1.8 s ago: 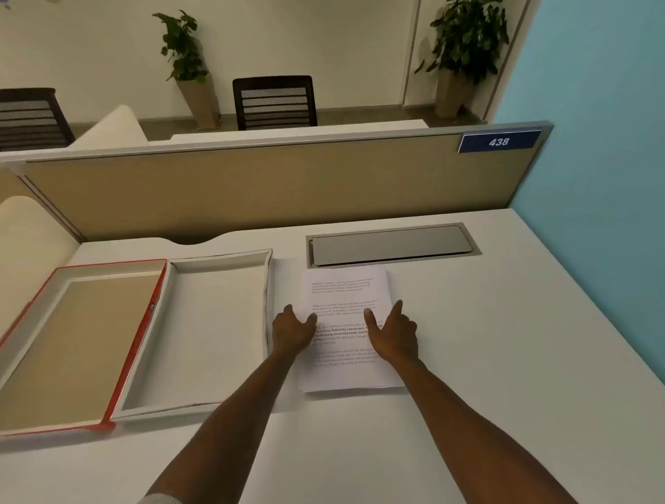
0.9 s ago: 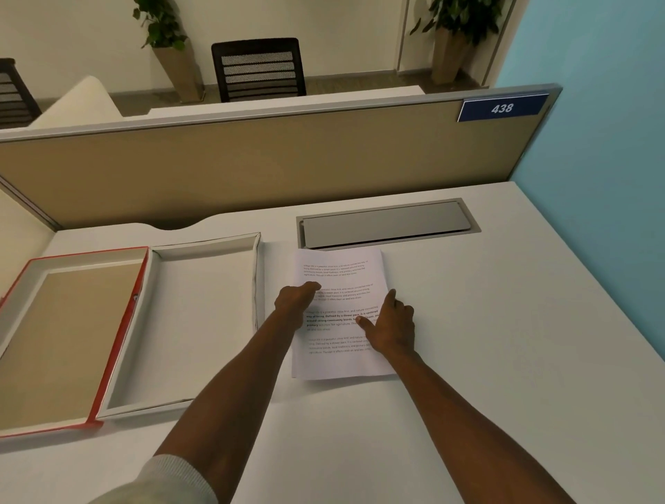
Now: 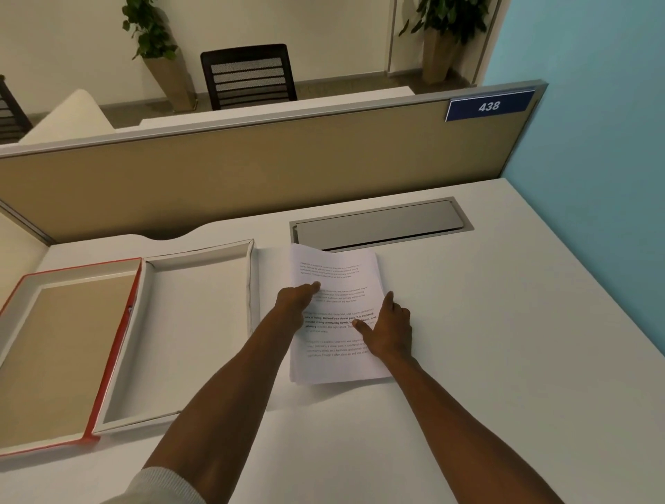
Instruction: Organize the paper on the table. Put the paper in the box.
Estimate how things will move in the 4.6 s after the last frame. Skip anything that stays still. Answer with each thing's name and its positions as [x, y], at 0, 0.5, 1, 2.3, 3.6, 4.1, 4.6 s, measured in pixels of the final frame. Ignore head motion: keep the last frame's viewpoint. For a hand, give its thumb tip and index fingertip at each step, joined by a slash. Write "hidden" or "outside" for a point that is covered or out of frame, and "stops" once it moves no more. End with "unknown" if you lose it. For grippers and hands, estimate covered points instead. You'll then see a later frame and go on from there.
stack of printed white paper: [336, 314] [358, 316] [353, 306] [287, 336] [179, 336] stops
left hand: [320, 286]/[311, 292] [327, 297]/[329, 295] [324, 328]/[314, 307] [243, 326]/[243, 316] [166, 337]/[162, 326] [183, 347]/[156, 320] [191, 343]/[166, 320]
right hand: [354, 322]/[392, 294] [385, 288]/[391, 296] [382, 325]/[397, 305] [334, 335]/[339, 313] [222, 333]/[243, 318] [220, 354]/[243, 310] [221, 353]/[244, 318]

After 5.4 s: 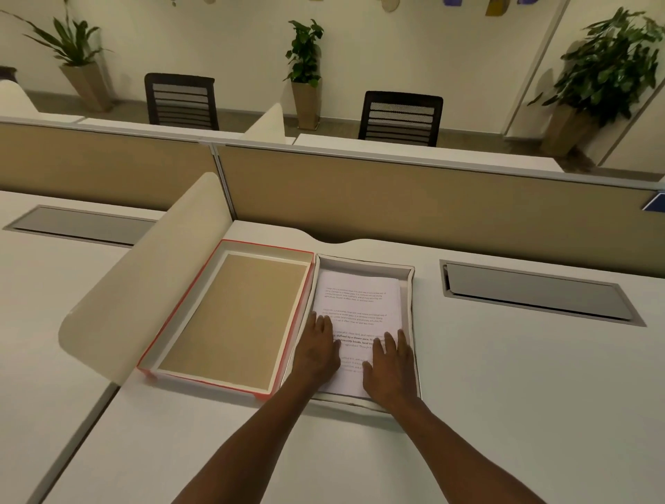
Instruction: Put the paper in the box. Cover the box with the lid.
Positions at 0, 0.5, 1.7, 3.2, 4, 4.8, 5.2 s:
red-edged box lid: [235, 317] [235, 317] [257, 292] [365, 328] [376, 326] [373, 333] [373, 333]
shallow white cardboard box: [357, 333] [357, 333] [357, 333] hidden [365, 407] [362, 412] [361, 415]
left hand: [340, 339]/[326, 314] [292, 329]/[276, 312] [204, 298]/[204, 280] [302, 340]/[301, 319] [323, 329]/[317, 311] [317, 354]/[311, 334] [310, 375]/[307, 351]
right hand: [361, 361]/[377, 336] [331, 358]/[339, 331] [252, 262]/[256, 268] [434, 351]/[425, 354] [429, 359]/[434, 355] [426, 383]/[427, 381] [418, 408]/[439, 388]

